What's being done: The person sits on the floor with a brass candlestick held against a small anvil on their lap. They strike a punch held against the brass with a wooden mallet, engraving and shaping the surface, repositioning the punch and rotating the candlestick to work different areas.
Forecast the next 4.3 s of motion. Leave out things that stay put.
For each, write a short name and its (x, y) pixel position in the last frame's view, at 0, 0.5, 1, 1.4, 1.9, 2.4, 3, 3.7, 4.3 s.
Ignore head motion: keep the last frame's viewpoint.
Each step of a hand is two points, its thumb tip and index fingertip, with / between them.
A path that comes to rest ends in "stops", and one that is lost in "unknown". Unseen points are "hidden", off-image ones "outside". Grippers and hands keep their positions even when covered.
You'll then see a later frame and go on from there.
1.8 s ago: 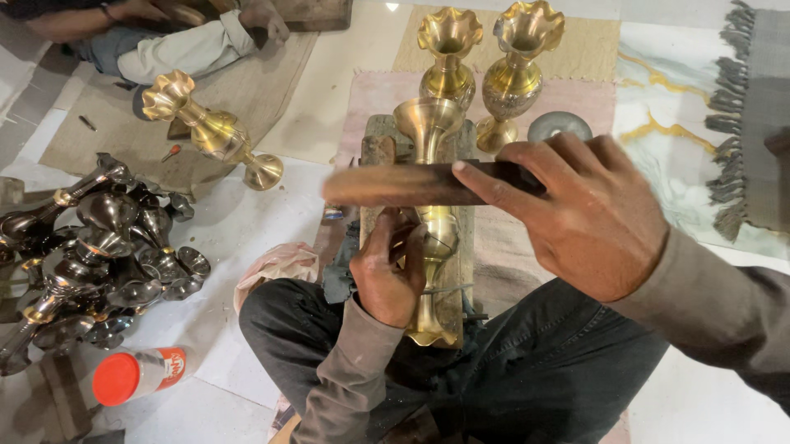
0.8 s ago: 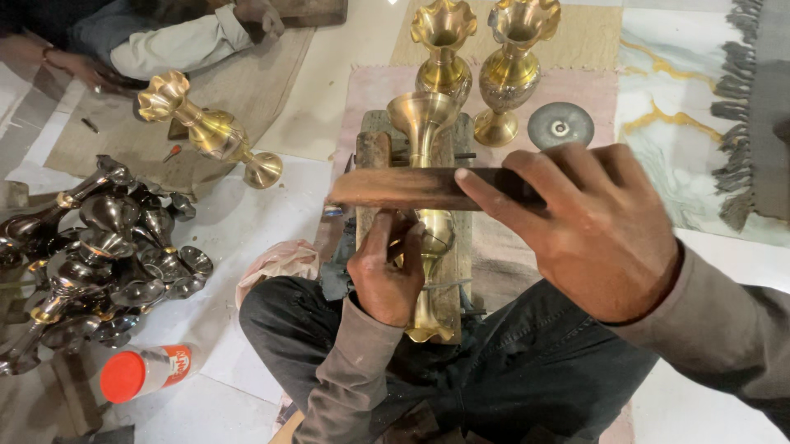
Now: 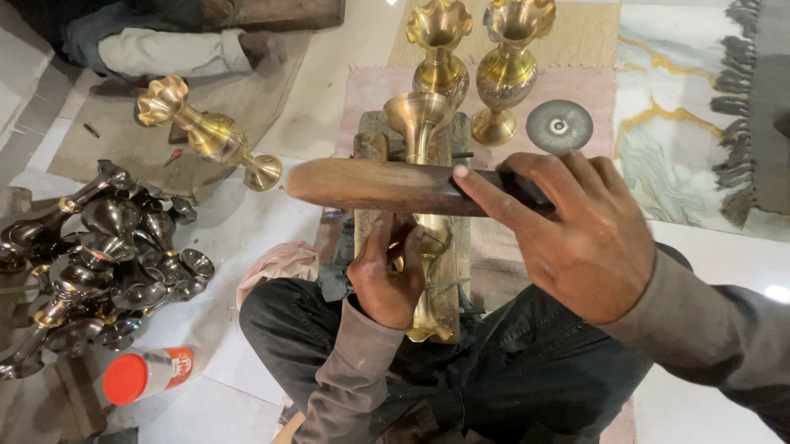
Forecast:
wooden mallet stick: (426, 189) (447, 206) (448, 207) (456, 209) (450, 214) (459, 216) (473, 225) (493, 233) (485, 244)
small metal engraving punch: (395, 249) (399, 250) (400, 250) (404, 248) (409, 250) (417, 257) (420, 260) (429, 263) (418, 268)
left hand: (410, 235)/(398, 210) (410, 242)/(405, 214) (415, 240)/(408, 215) (418, 242)/(409, 218) (421, 241)/(414, 217) (427, 246)/(422, 223) (433, 244)/(429, 228) (435, 248)/(434, 236) (429, 252)/(424, 236)
right hand: (521, 206)/(462, 180) (523, 221)/(472, 196) (526, 220)/(481, 190) (548, 233)/(487, 198) (551, 232)/(492, 202) (550, 246)/(499, 201) (565, 246)/(516, 210) (554, 256)/(531, 223) (552, 269)/(528, 235)

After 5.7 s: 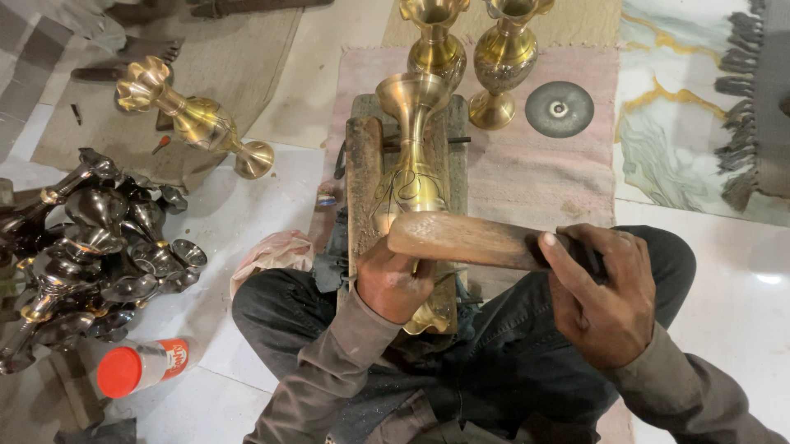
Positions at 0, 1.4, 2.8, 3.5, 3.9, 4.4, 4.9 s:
wooden mallet stick: (504, 244) (520, 244) (517, 253) (532, 264) (541, 268) (560, 269) (524, 249)
small metal engraving punch: hidden hidden hidden hidden (438, 250) (452, 244) (385, 201)
left hand: (425, 250)/(428, 235) (428, 242)/(428, 215) (428, 248)/(436, 227) (441, 251)/(453, 227) (443, 261)/(467, 237) (445, 257)/(484, 230) (400, 205)/(396, 172)
right hand: (555, 261)/(540, 234) (571, 271)/(559, 234) (571, 273)/(549, 243) (575, 279)/(564, 255) (581, 295)/(576, 267) (587, 295)/(596, 269) (545, 293)/(550, 243)

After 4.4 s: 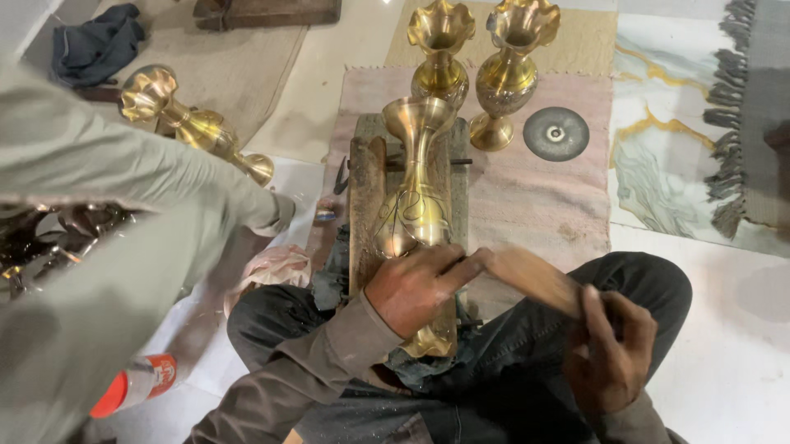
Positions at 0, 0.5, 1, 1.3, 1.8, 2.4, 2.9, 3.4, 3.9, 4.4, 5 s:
wooden mallet stick: (558, 291) (522, 270) (514, 226) (515, 214) (500, 194) (527, 203) (470, 192) (486, 188) (469, 197) (495, 207) (481, 217)
small metal engraving punch: (452, 264) (387, 220) (410, 218) (410, 220) (395, 226) (404, 226) (392, 239) (395, 242) (391, 251) (398, 259) (393, 268)
left hand: (445, 277)/(485, 251) (403, 224)/(399, 191) (423, 234)/(413, 193) (422, 237)/(412, 196) (413, 236)/(405, 197) (412, 242)/(411, 204) (409, 241)/(403, 210) (413, 239)/(408, 218) (409, 242)/(399, 217) (417, 250)/(409, 232) (412, 252)/(403, 230)
right hand: (584, 318)/(594, 292) (543, 315)/(548, 265) (567, 257)/(538, 215) (577, 242)/(533, 197) (565, 234)/(531, 176) (577, 222)/(521, 184) (537, 202)/(479, 169) (538, 198)/(471, 169) (536, 206)/(477, 177) (551, 214)/(481, 192) (541, 222)/(489, 196)

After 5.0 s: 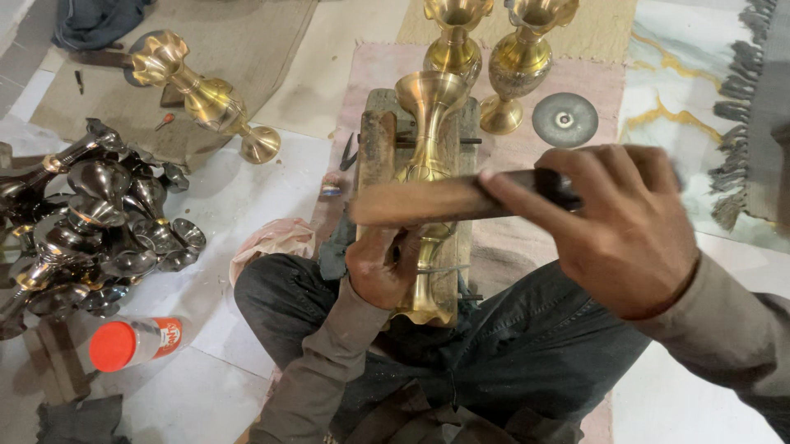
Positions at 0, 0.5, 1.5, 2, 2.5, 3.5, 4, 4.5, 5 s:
wooden mallet stick: (488, 195) (507, 193) (489, 219) (492, 223) (500, 236) (520, 239) (562, 211) (550, 206) (586, 225)
small metal engraving punch: (397, 243) (396, 246) hidden hidden hidden (443, 205) (442, 198) (443, 200) (457, 212)
left hand: (416, 229)/(409, 207) (416, 232)/(408, 217) (418, 249)/(417, 226) (423, 246)/(422, 227) (423, 253)/(424, 235) (443, 221)/(461, 181) (435, 217)/(454, 183) (437, 214)/(453, 181) (443, 223)/(473, 192)
right hand: (546, 203)/(497, 174) (550, 204)/(491, 176) (561, 232)/(503, 197) (559, 229)/(516, 202) (561, 232)/(514, 218) (550, 279)/(545, 237) (580, 253)/(589, 200) (586, 244)/(574, 191) (584, 259)/(605, 205)

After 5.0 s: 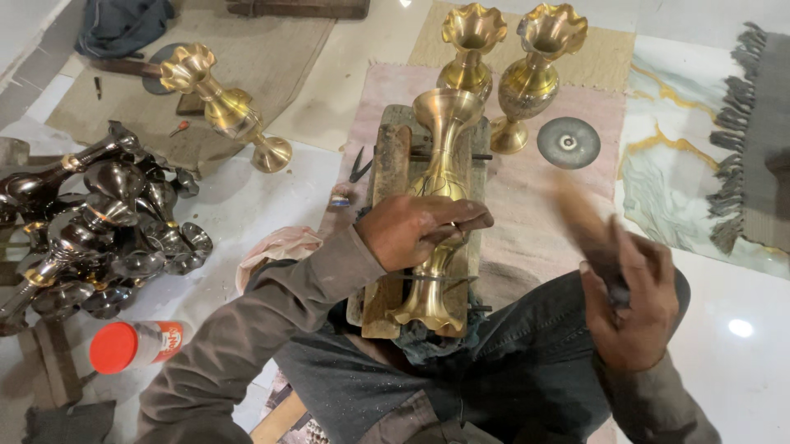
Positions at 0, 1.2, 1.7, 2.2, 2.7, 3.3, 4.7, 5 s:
wooden mallet stick: (592, 241) (545, 291) (520, 284) (556, 283) (576, 235) (578, 193) (529, 214) (545, 194)
small metal engraving punch: (467, 224) (484, 252) (486, 246) (489, 249) (477, 223) (457, 218) (440, 209) (443, 204)
left hand: (452, 235)/(483, 205) (447, 239)/(508, 245) (450, 237)/(511, 240) (456, 235)/(511, 239) (466, 231)/(486, 214) (445, 224)/(459, 200) (445, 223)/(447, 185) (447, 221)/(451, 181)
right hand: (590, 274)/(611, 222) (553, 321)/(578, 299) (525, 320)/(533, 277) (558, 309)/(584, 283) (590, 275)/(603, 232) (582, 231)/(598, 167) (574, 244)/(538, 200) (584, 232)/(555, 181)

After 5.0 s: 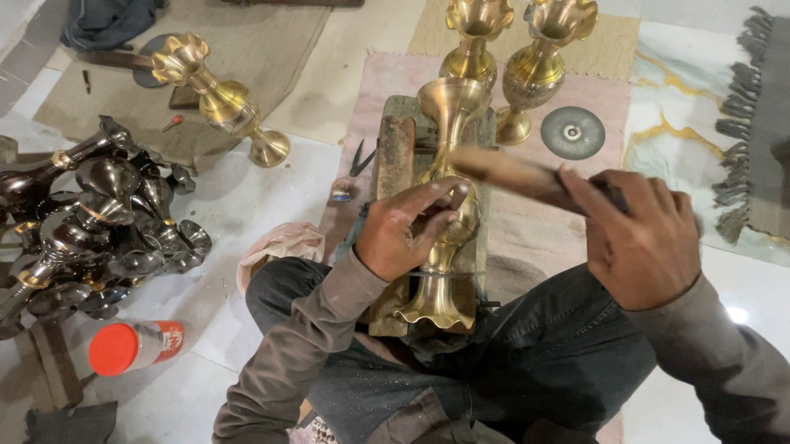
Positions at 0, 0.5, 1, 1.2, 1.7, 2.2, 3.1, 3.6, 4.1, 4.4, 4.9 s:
wooden mallet stick: (553, 186) (569, 180) (572, 183) (568, 197) (530, 241) (547, 229) (612, 258) (592, 272) (551, 273) (521, 263) (540, 213)
small metal engraving punch: (449, 199) (456, 194) (458, 194) (458, 194) (464, 209) (467, 212) (478, 223) (485, 232) (486, 245) (462, 205) (419, 224)
left hand: (453, 216)/(458, 175) (451, 211)/(455, 177) (452, 212)/(457, 177) (453, 209)/(459, 174) (454, 225)/(472, 187) (454, 224)/(470, 196) (462, 239)/(498, 212) (461, 238)/(497, 221) (450, 231)/(499, 234) (455, 216)/(481, 184) (430, 222)/(420, 199)
right hand: (593, 224)/(565, 174) (613, 212)/(585, 160) (604, 222)/(583, 165) (617, 242)/(594, 186) (538, 276)/(545, 233) (568, 263)/(562, 221) (580, 278)/(617, 242) (574, 291)/(605, 256) (560, 305)/(570, 273) (542, 304)/(551, 259) (589, 248)/(552, 201)

